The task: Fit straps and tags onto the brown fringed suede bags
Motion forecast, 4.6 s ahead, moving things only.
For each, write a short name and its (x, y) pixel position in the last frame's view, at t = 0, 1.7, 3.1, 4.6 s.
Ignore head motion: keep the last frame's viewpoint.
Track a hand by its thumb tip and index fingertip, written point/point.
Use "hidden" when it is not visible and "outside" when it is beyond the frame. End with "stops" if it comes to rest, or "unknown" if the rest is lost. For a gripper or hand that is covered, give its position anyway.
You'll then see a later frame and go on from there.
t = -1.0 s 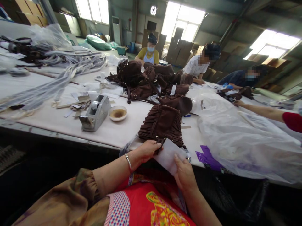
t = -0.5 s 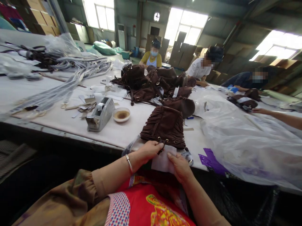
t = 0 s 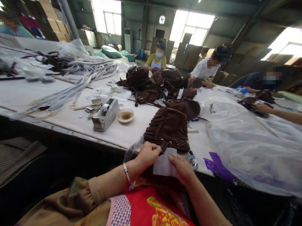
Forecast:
white wrapping paper: (165, 163) (165, 156) stops
left hand: (160, 149)/(158, 157) (160, 147)/(161, 149) (160, 147)/(161, 151) (164, 147)/(163, 152)
right hand: (168, 155)/(165, 153) (163, 145)/(162, 148) (163, 150)/(164, 150) (168, 153)/(165, 159)

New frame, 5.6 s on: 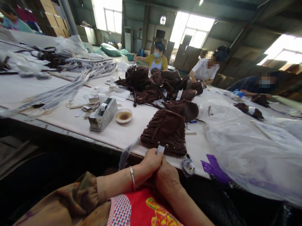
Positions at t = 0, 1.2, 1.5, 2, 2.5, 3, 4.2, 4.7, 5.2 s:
white wrapping paper: (160, 151) hidden hidden hidden (155, 160) (158, 151) (159, 157) stops
right hand: (157, 169)/(156, 157) (91, 115)/(92, 118) (84, 116)/(87, 117) (84, 128)/(83, 130) (137, 136)/(142, 142) (157, 150)/(160, 155) (163, 152)/(164, 151) (162, 150)/(163, 155) (160, 149)/(164, 158)

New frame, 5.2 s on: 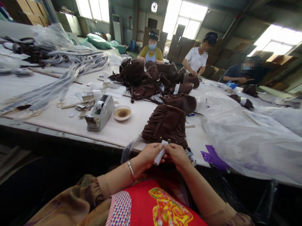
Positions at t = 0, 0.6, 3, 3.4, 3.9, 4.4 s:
white wrapping paper: (161, 153) (162, 152) (152, 160) (159, 148) (162, 148) (159, 150)
left hand: (166, 145)/(168, 148) (162, 155)/(163, 162) (153, 152)/(153, 156) (156, 154)/(159, 159) (156, 158)/(160, 149) (158, 154)/(160, 160)
right hand: (163, 144)/(167, 152) (160, 148)/(161, 154) (129, 140)/(131, 145) (156, 152)/(159, 159) (159, 153)/(161, 159) (159, 154)/(161, 155)

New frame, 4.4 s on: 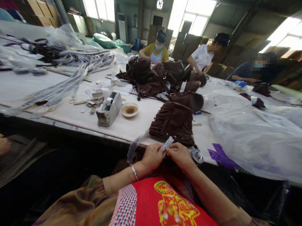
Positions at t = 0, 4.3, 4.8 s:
brown fringed suede bag: (173, 122) hidden (204, 125)
white wrapping paper: (167, 145) hidden (150, 152)

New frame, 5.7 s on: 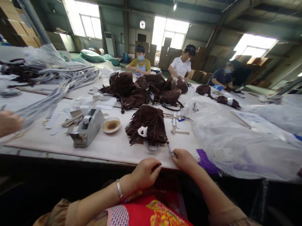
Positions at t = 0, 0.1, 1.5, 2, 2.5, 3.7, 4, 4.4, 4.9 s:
plastic-wrapped strap: (172, 154) (174, 163) hidden (175, 177) (160, 145) (154, 160) (160, 154) (151, 156) (152, 154)
left hand: (160, 167)/(163, 167) (169, 168)/(172, 167) unknown

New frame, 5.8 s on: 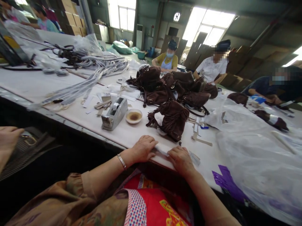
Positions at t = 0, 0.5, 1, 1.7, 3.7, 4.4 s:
left hand: (156, 155)/(159, 145) (150, 152)/(148, 153) (151, 154)/(150, 155) (161, 149)/(154, 152) (165, 144)/(162, 147) (157, 152)/(157, 155)
right hand: (168, 155)/(169, 157) (183, 148)/(180, 147) (179, 148)/(173, 144) (160, 156)/(161, 159) (170, 155)/(167, 151) (166, 153)/(162, 151)

